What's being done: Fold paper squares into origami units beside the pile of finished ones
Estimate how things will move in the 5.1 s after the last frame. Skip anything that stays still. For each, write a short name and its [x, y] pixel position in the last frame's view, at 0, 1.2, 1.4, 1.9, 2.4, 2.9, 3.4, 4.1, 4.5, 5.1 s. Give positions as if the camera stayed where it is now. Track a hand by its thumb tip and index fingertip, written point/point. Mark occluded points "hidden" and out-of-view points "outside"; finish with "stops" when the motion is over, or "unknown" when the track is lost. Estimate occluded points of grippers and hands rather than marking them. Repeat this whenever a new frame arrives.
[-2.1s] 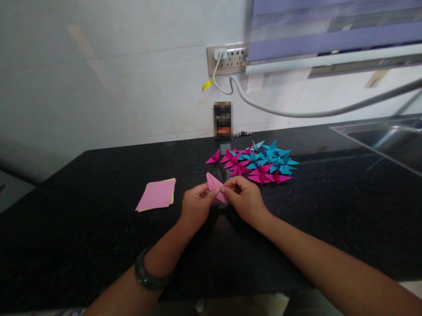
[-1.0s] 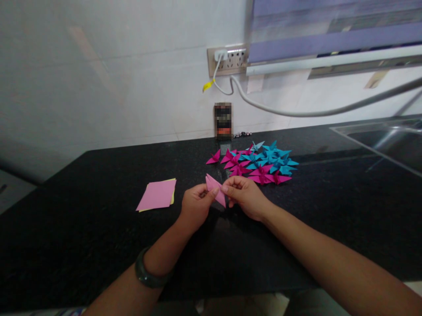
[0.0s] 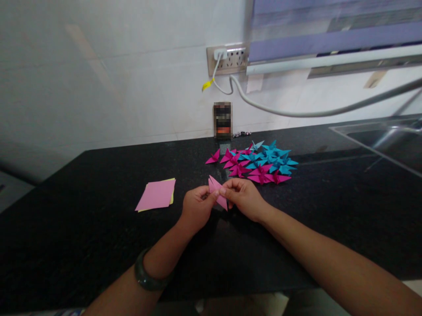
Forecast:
left hand: [219, 191]/[218, 199] [219, 189]/[217, 196] [218, 188]/[216, 195] [217, 189]/[217, 196] [218, 188]/[218, 193] [220, 190]/[217, 188] [219, 189]/[217, 191] [218, 187]/[215, 195] [218, 187]/[217, 191] [216, 188]/[211, 195]
right hand: [218, 192]/[222, 194] [217, 195]/[223, 200] [218, 192]/[220, 194] [220, 189]/[222, 195] [221, 190]/[217, 193] [222, 191]/[220, 197] [220, 192]/[219, 199] [220, 194]/[225, 203] [223, 187]/[225, 193] [221, 195]/[220, 186]

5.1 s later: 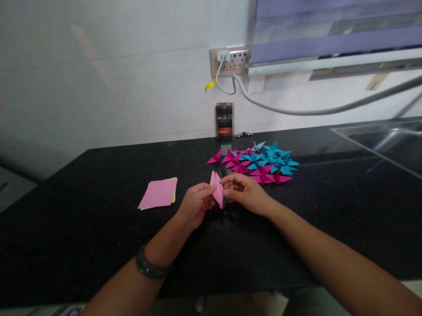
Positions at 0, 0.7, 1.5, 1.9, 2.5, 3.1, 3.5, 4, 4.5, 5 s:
left hand: [218, 187]/[213, 194] [218, 187]/[213, 195] [222, 189]/[222, 195] [224, 191]/[224, 195] [225, 191]/[225, 197] [221, 188]/[222, 193] [224, 189]/[223, 196] [225, 189]/[225, 188] [214, 181]/[218, 187] [219, 185]/[221, 196]
right hand: [223, 193]/[222, 185] [227, 196]/[222, 189] [226, 186]/[227, 190] [226, 185]/[230, 192] [227, 183]/[230, 193] [221, 187]/[224, 187] [223, 188]/[226, 191] [227, 185]/[224, 189] [233, 188]/[221, 187] [226, 196]/[220, 197]

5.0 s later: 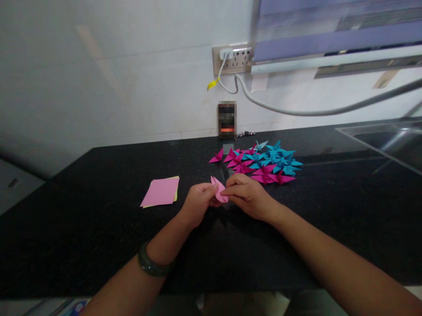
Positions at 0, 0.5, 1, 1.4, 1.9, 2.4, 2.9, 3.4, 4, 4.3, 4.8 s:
light pink origami crane: [220, 190] [219, 189] [220, 188] [222, 188] [222, 185] [220, 184] [221, 184] [220, 183] [220, 183] [221, 183] [226, 179]
left hand: [220, 185]/[222, 196] [222, 186]/[223, 198] [223, 188]/[224, 192] [226, 192]/[227, 189] [229, 193]/[229, 186] [224, 188]/[224, 184] [224, 187]/[223, 192] [221, 185]/[219, 196] [218, 183]/[220, 192] [219, 184]/[221, 191] [223, 190]/[224, 186]
right hand: [227, 196]/[221, 197] [226, 200]/[221, 201] [226, 197]/[226, 201] [227, 189]/[230, 197] [226, 188]/[229, 194] [221, 190]/[226, 187] [222, 189]/[227, 193] [225, 187]/[231, 196] [224, 190]/[223, 193] [226, 189]/[225, 193] [230, 187]/[234, 194]

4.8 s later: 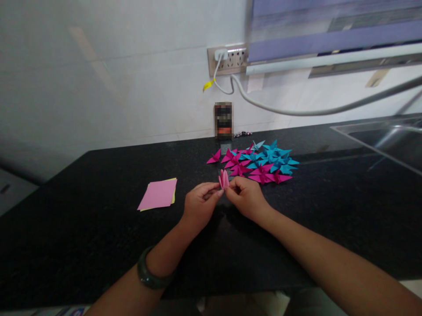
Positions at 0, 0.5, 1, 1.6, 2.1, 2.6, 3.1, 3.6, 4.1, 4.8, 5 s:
light pink origami crane: [224, 181] [220, 184] [224, 188] [224, 187] [226, 191] [222, 184] [222, 187] stops
left hand: [221, 192]/[222, 187] [220, 192]/[221, 190] [216, 194]/[223, 191] [217, 194]/[224, 191] [215, 195]/[225, 191] [221, 192]/[213, 185] [225, 193]/[221, 193] [221, 188]/[217, 200] [224, 192]/[223, 195] [215, 182]/[218, 190] [215, 183]/[219, 192]
right hand: [228, 188]/[232, 195] [226, 192]/[228, 196] [229, 190]/[220, 180] [229, 189]/[222, 184] [230, 188]/[223, 186] [226, 188]/[228, 194] [224, 190]/[231, 200] [220, 191]/[226, 199] [222, 191]/[225, 196] [222, 187]/[222, 194] [224, 186]/[224, 194]

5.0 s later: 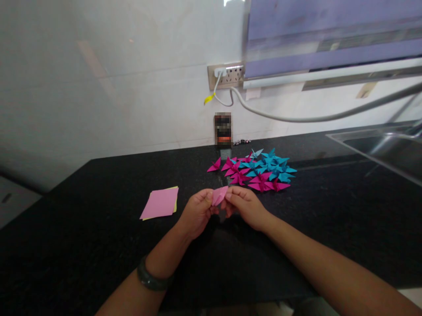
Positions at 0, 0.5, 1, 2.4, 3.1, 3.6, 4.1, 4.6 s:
light pink origami crane: [220, 196] [220, 198] [222, 202] [222, 201] [223, 203] stops
left hand: [216, 192]/[220, 201] [218, 194]/[222, 204] [220, 196]/[222, 208] [220, 198]/[223, 203] [221, 203]/[224, 206] [223, 206]/[225, 208] [222, 204]/[225, 213] [225, 206]/[227, 212]
right hand: [224, 195]/[225, 203] [227, 193]/[225, 202] [222, 203]/[223, 214] [225, 198]/[226, 208] [227, 199]/[230, 208] [228, 202]/[234, 210] stops

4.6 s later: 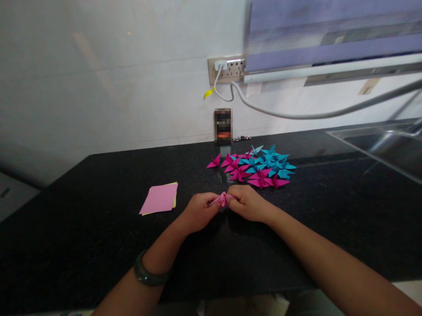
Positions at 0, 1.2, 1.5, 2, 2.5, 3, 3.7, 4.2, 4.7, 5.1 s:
light pink origami crane: [222, 200] [222, 195] [224, 192] [222, 193] [229, 193] [221, 192] [219, 194] [220, 191] [217, 189] [218, 188]
left hand: [224, 201]/[226, 207] [217, 189]/[221, 200] [219, 193]/[222, 200] [219, 193]/[221, 201] [222, 193]/[224, 203] [224, 194]/[218, 190] [224, 192]/[223, 190] [224, 192]/[222, 198] [224, 192]/[220, 192] [223, 192]/[221, 190]
right hand: [227, 200]/[234, 206] [227, 195]/[226, 198] [228, 192]/[226, 195] [228, 194]/[222, 200] [233, 188]/[245, 202] [229, 191]/[226, 186] [228, 195]/[223, 196] [229, 193]/[228, 199] [224, 193]/[223, 192] [226, 190]/[223, 190]

